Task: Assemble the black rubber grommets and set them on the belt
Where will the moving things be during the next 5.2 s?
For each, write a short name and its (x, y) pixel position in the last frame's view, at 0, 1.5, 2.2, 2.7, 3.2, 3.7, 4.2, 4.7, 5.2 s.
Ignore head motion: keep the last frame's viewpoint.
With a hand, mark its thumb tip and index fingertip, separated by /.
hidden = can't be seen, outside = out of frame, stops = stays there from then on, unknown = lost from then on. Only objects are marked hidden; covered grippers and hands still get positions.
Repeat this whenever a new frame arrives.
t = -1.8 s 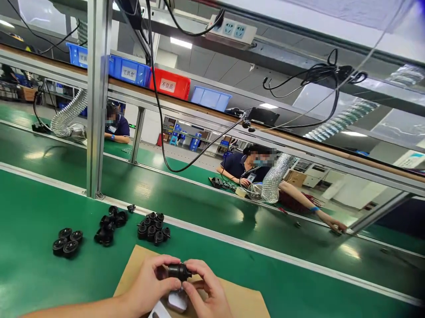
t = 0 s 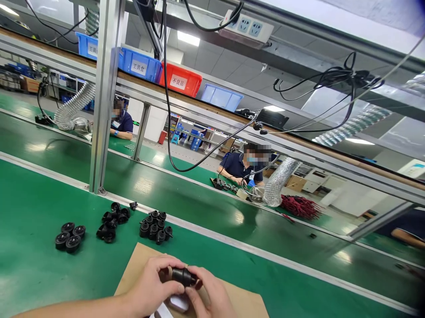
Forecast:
black rubber grommet assembly: (183, 276) (186, 270) (187, 258) (167, 235) (178, 238) stops
round black grommet cap: (79, 231) (79, 231) (79, 231) (84, 228) (88, 225) (109, 236) (133, 249) (143, 265) (153, 268)
black rubber grommet body: hidden hidden hidden hidden hidden (153, 242) (158, 253) (163, 265) (163, 264)
left hand: (181, 291)/(185, 269) (177, 272)/(181, 253) (169, 286)/(180, 261) (71, 262)/(95, 220) (80, 247)/(97, 219) (95, 227)/(95, 219) (134, 256)/(147, 234) (146, 283)/(149, 264) (157, 284)/(165, 269)
right hand: (190, 287)/(185, 274) (191, 279)/(188, 266) (186, 262)/(187, 253) (159, 227)/(160, 223) (127, 205)/(132, 205) (149, 249)/(148, 235) unknown

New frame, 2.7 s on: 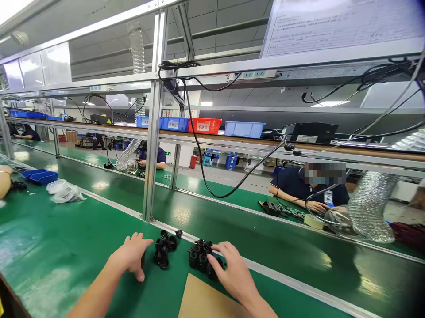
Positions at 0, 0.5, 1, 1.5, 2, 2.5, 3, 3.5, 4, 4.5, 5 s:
black rubber grommet assembly: (220, 263) (232, 268) stops
round black grommet cap: (146, 249) (149, 246) (166, 258) (189, 274) (201, 294) (211, 297) (210, 293) (210, 291) (207, 290) (209, 294) (210, 297)
black rubber grommet body: hidden hidden (207, 269) (214, 283) (223, 299) (222, 297) (221, 298) (220, 296) (218, 294) (220, 299) (220, 300)
left hand: (142, 277)/(153, 242) (146, 265)/(154, 241) (154, 249)/(153, 241) (191, 281)/(200, 260) (207, 315)/(207, 294) (220, 317)/(224, 301) (211, 301)/(220, 277) (214, 302)/(220, 283) (212, 307)/(217, 285) (216, 313)/(225, 295) (214, 310)/(221, 287)
right hand: (210, 254)/(210, 250) (175, 230)/(180, 230) (204, 277)/(200, 261) unknown

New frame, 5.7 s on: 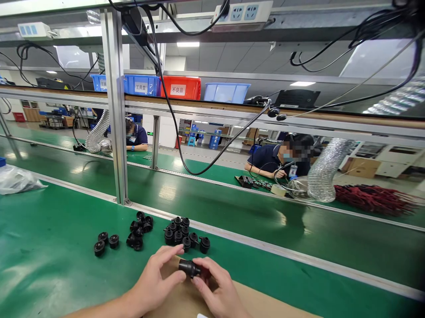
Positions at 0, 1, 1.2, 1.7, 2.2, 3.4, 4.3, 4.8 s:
round black grommet cap: (185, 266) (201, 256) (200, 254) (200, 254) hidden hidden hidden hidden
black rubber grommet body: (194, 269) (202, 251) stops
round black grommet cap: (114, 241) (114, 241) (112, 244) (118, 234) (159, 251) (177, 262) (175, 266) (176, 266)
black rubber grommet body: (137, 244) (137, 244) (137, 244) (156, 250) (177, 258) (186, 263) (185, 267) (186, 268)
left hand: (180, 273)/(186, 250) (102, 254)/(115, 234) (104, 256)/(114, 239) (121, 242)/(121, 231) (165, 261)/(160, 250) (181, 270)/(188, 253) (177, 277)/(183, 259) (180, 276)/(184, 258)
right hand: (195, 277)/(192, 265) (200, 262)/(200, 257) (170, 268)/(167, 261) (134, 246)/(136, 244) (181, 251)/(174, 250) (187, 272)/(184, 262) (190, 276)/(185, 267) (196, 267)/(187, 264)

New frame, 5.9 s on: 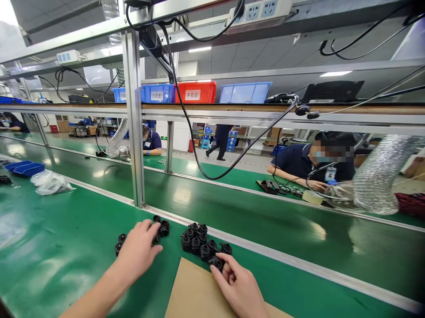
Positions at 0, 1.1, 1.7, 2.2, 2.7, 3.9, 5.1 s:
round black grommet cap: (123, 239) (123, 239) hidden hidden (172, 266) (191, 269) (192, 276)
black rubber grommet body: hidden (153, 235) (197, 276) (206, 273) (207, 270) (202, 274) (202, 279)
left hand: (156, 248)/(159, 230) (152, 240)/(152, 234) (198, 289)/(198, 256) (179, 267)/(187, 253) (169, 278)/(177, 264) (195, 282)/(199, 266) (197, 288)/(203, 271)
right hand: (213, 266)/(215, 258) (211, 270)/(206, 270) (201, 283)/(197, 275) (205, 281)/(200, 262) (206, 279)/(205, 265) (205, 285)/(200, 268) (204, 287)/(199, 273)

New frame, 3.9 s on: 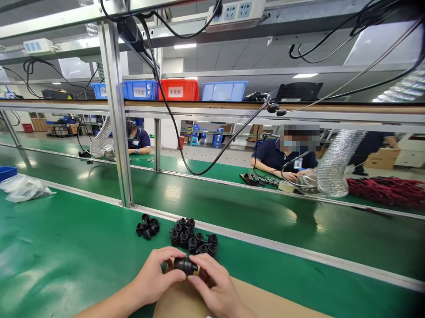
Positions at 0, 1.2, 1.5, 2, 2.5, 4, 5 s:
round black grommet cap: (179, 264) (180, 270) (178, 269) (179, 270) (179, 270) (188, 265) (221, 254)
black rubber grommet body: (190, 267) (189, 272) (189, 271) (189, 271) (188, 271) (197, 265) (221, 248)
left hand: (184, 275)/(187, 260) (185, 281)/(191, 265) (184, 280)/(190, 264) (183, 280)/(191, 266) (181, 278)/(190, 266) (178, 270)/(188, 253) (131, 259)/(132, 259)
right hand: (193, 277)/(188, 262) (192, 279)/(187, 266) (191, 279)/(186, 266) (190, 278)/(186, 264) (191, 269)/(187, 266) (197, 266)/(195, 259) (224, 246)/(224, 244)

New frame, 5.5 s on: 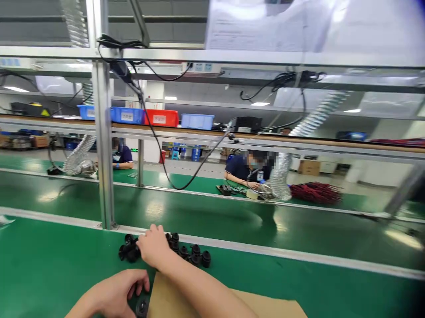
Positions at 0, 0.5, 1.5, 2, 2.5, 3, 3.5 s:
round black grommet cap: (142, 307) (140, 289) (177, 285) (175, 284) stops
black rubber grommet body: hidden (137, 245) (192, 274) (184, 281) (182, 282) stops
left hand: outside/(146, 293) (132, 315)/(147, 294) (184, 293)/(184, 277) (183, 293)/(185, 275) stops
right hand: (138, 244)/(143, 242) (134, 254)/(136, 243) (196, 268)/(189, 268) (186, 290)/(183, 280) (187, 290)/(182, 284) stops

